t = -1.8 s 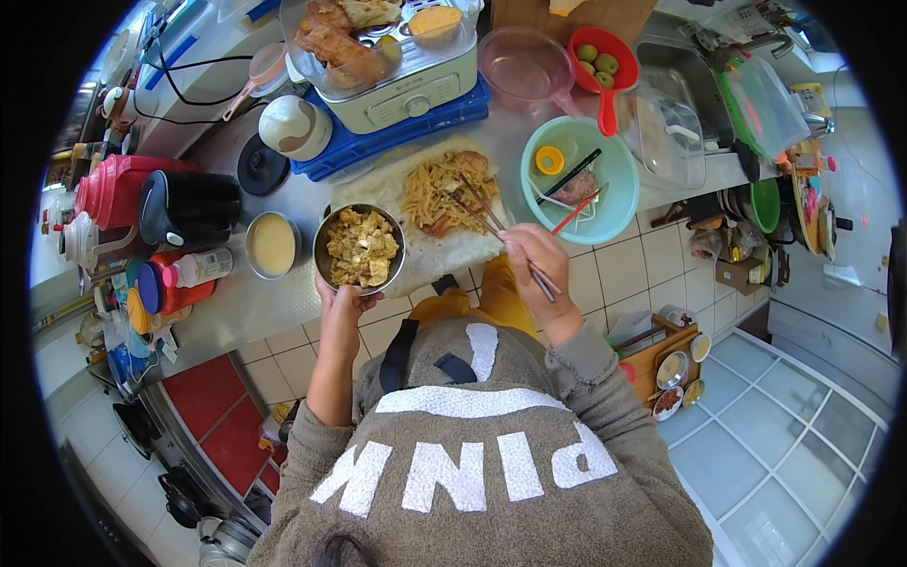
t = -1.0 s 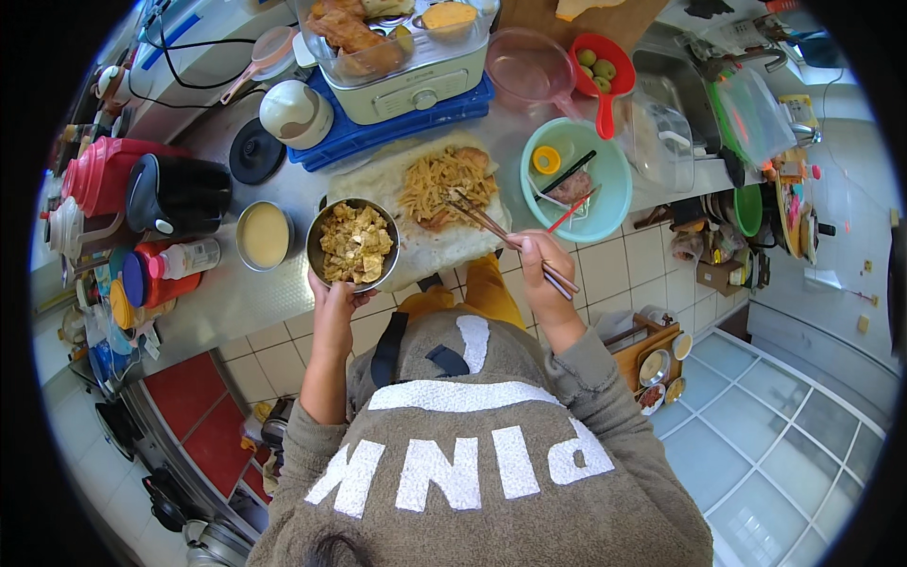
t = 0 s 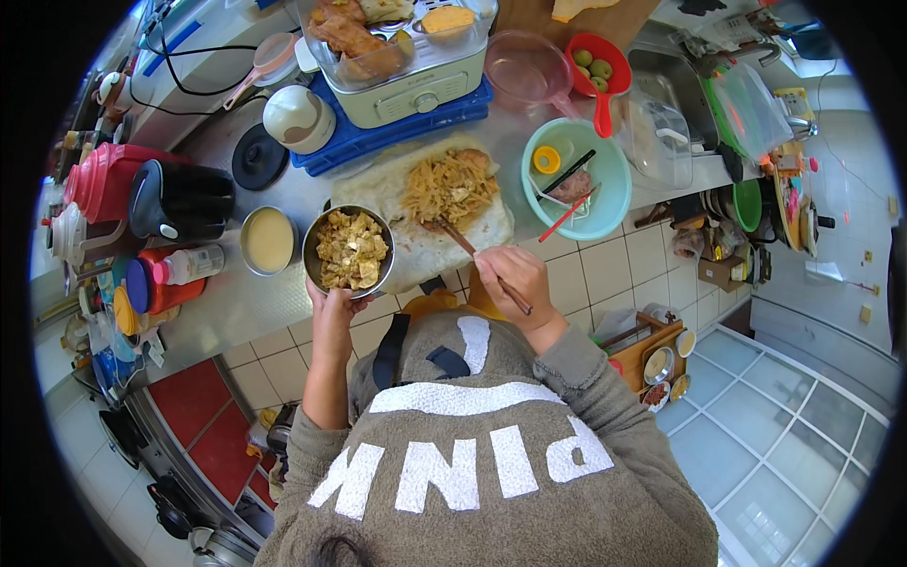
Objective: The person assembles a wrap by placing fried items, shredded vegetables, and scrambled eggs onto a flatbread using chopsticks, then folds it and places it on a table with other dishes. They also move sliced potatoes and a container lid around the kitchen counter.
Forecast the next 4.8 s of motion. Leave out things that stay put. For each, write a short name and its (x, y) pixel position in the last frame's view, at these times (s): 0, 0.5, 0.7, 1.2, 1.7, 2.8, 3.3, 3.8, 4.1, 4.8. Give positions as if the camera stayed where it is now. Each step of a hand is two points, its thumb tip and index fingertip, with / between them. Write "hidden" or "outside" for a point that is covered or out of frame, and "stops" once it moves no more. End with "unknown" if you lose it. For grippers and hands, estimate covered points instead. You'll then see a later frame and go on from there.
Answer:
steel bowl of scrambled eggs: (349, 252) (344, 249) (343, 250) (340, 249) (337, 257) (346, 256) (364, 252) (370, 249) (385, 248) (423, 264)
pair of dark wooden chopsticks: (485, 265) (494, 227) (502, 223) (505, 212) (475, 184) (476, 235) (519, 254) (535, 248) (489, 292) (491, 304)
left hand: (342, 290)/(322, 259) (338, 288)/(321, 258) (336, 287)/(321, 258) (334, 288)/(317, 258) (334, 297)/(314, 265) (341, 295)/(324, 263) (356, 292)/(340, 258) (359, 290)/(341, 255) (371, 290)/(351, 249) (394, 305)/(371, 236)
right hand: (482, 259)/(486, 261) (492, 219)/(497, 225) (501, 212)/(505, 220) (506, 197)/(500, 205) (474, 168)/(476, 179) (474, 242)/(466, 238) (527, 243)/(516, 248) (570, 239)/(541, 245) (526, 295)/(508, 295) (509, 310)/(498, 305)

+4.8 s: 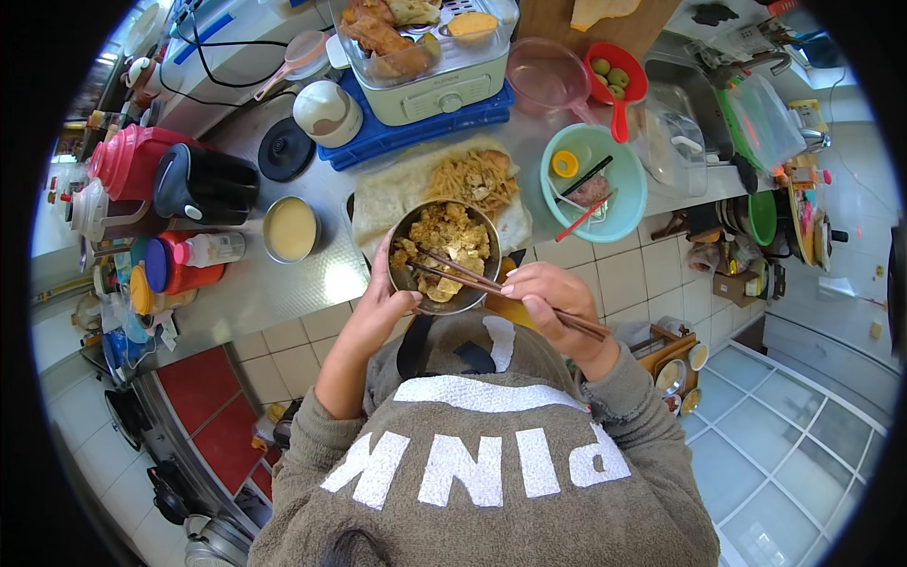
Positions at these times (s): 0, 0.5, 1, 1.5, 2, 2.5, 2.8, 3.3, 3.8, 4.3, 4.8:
steel bowl of scrambled eggs: (444, 257) (455, 251) (454, 238) (408, 264) (407, 267) (394, 268) (387, 271) (382, 273) (348, 278) (346, 281) (357, 274)
pair of dark wooden chopsticks: (509, 293) (524, 281) (533, 257) (552, 242) (561, 255) (534, 234) (515, 236) (496, 240) (455, 261) (449, 260) (501, 269)
left hand: (413, 294)/(394, 228) (424, 288)/(409, 220) (431, 271)/(415, 225) (386, 296)/(376, 261) (385, 301)/(380, 266) (375, 304)/(367, 268) (370, 309)/(362, 275) (367, 310)/(361, 279) (339, 317)/(333, 287) (339, 320)/(334, 292) (345, 312)/(340, 283)
right hand: (526, 299)/(515, 295) (550, 276)/(530, 279) (572, 256)/(542, 260) (573, 238)/(552, 239) (579, 249)/(561, 250) (535, 232)/(535, 230) (519, 235)/(518, 231) (501, 240)/(500, 236) (453, 264)/(459, 265) (441, 262)/(448, 261) (508, 259)/(506, 263)

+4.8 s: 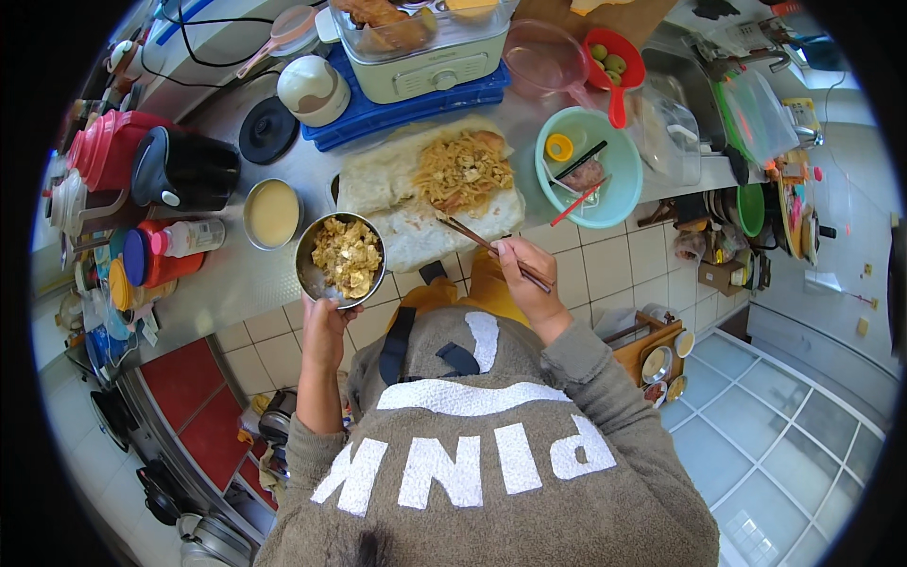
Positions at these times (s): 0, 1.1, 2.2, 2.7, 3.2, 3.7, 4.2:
steel bowl of scrambled eggs: (342, 259) (353, 254) (406, 221) (428, 226) (438, 226) (388, 222) (376, 231)
pair of dark wooden chopsticks: (495, 254) (501, 254) (479, 267) (490, 270) (506, 273) (523, 257) (507, 216)
left hand: (330, 300)/(324, 270) (340, 295)/(331, 258) (383, 259)/(367, 216) (397, 267)/(381, 210) (411, 265)/(390, 203) (369, 256)/(351, 215) (357, 271)/(341, 233)
right hand: (502, 244)/(499, 248) (510, 249)/(503, 251) (485, 274)/(482, 268) (483, 278)/(488, 268) (512, 278)/(511, 271) (531, 256)/(526, 249) (515, 211)/(509, 213)

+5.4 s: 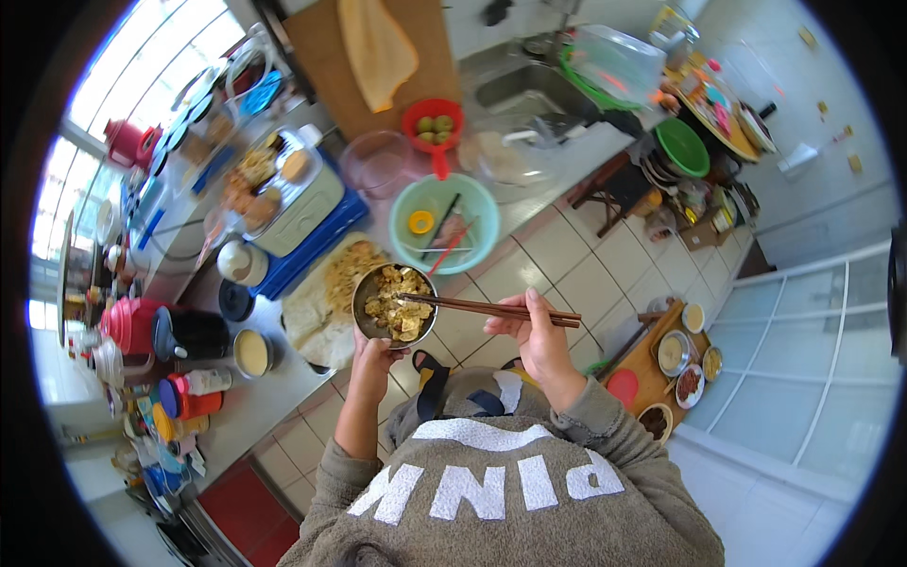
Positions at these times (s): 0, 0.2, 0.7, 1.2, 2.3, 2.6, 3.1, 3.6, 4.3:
steel bowl of scrambled eggs: (394, 305) (529, 285) (685, 302) (724, 320) (697, 351) stops
pair of dark wooden chopsticks: (489, 308) (588, 323) (684, 360) (703, 375) (672, 396) (673, 394) (682, 374) (661, 357) (663, 372)
left hand: (382, 340)/(374, 309) (492, 317)/(496, 288) (650, 301)/(651, 288) (704, 310)/(706, 300) (682, 345)/(680, 344) (679, 343)/(677, 342) (667, 364)/(660, 372) (667, 358)/(661, 366) (657, 365)/(648, 367)
right hand: (534, 292)/(504, 305) (630, 318)/(602, 325) (699, 381)/(687, 368) (707, 397)/(704, 383) (671, 414)/(671, 404) (674, 409)/(673, 399) (682, 380)/(678, 381) (657, 369)/(651, 369) (653, 378)/(647, 373)

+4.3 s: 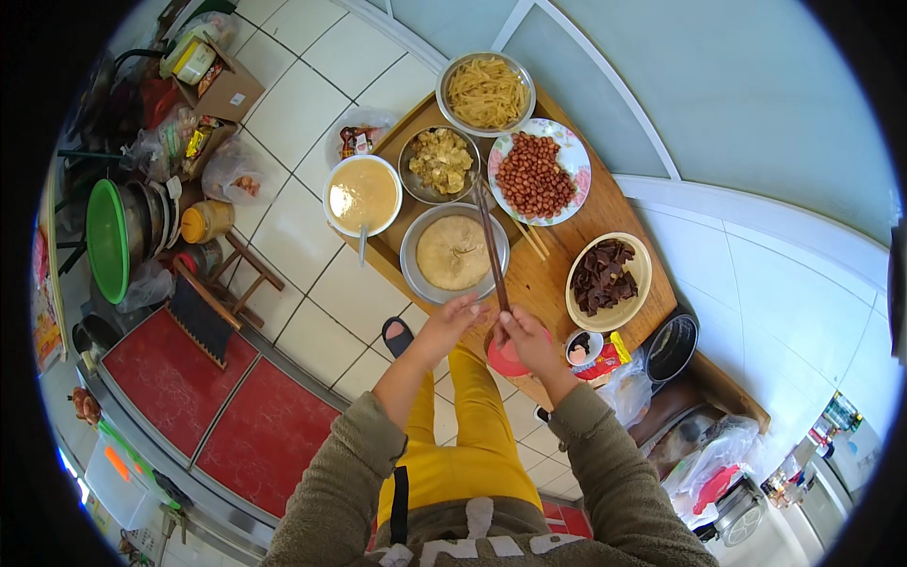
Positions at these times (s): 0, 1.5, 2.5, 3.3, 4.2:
left hand: (475, 306)/(479, 295) (337, 524)/(358, 525) outside/(482, 558) outside outside
right hand: (502, 315)/(492, 320) (498, 435)/(507, 436) outside/(428, 561) outside/(450, 566) outside

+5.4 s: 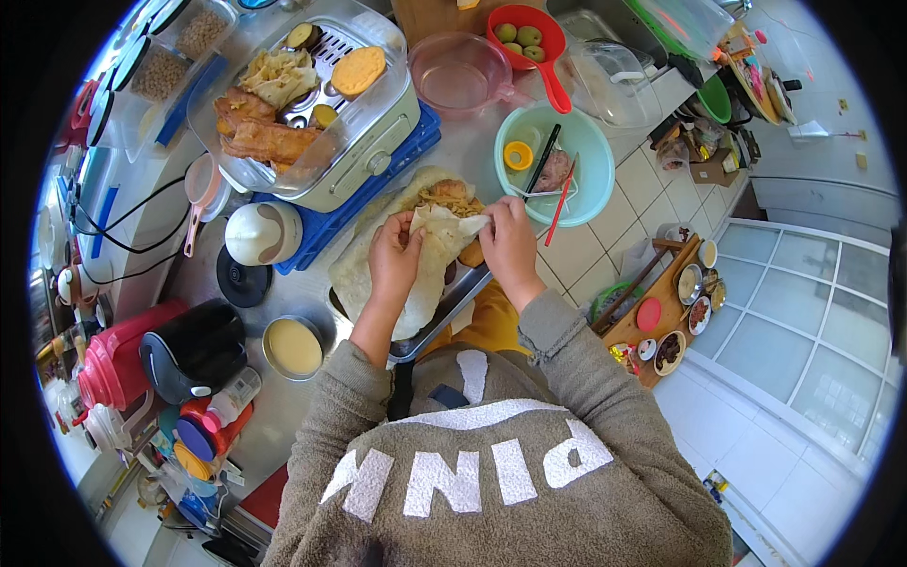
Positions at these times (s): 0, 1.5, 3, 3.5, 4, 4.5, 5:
left hand: (418, 232)/(413, 217) (361, 219)/(357, 230) (437, 262)/(444, 248) (415, 263)/(441, 244) (403, 248)/(423, 225) (421, 275)/(438, 261) (402, 306)/(405, 278)
right hand: (486, 224)/(489, 215) (427, 269)/(412, 227) (468, 214)/(449, 197) (439, 291)/(458, 264) (405, 284)/(410, 274) (420, 310)/(423, 303) (423, 258)/(406, 222)

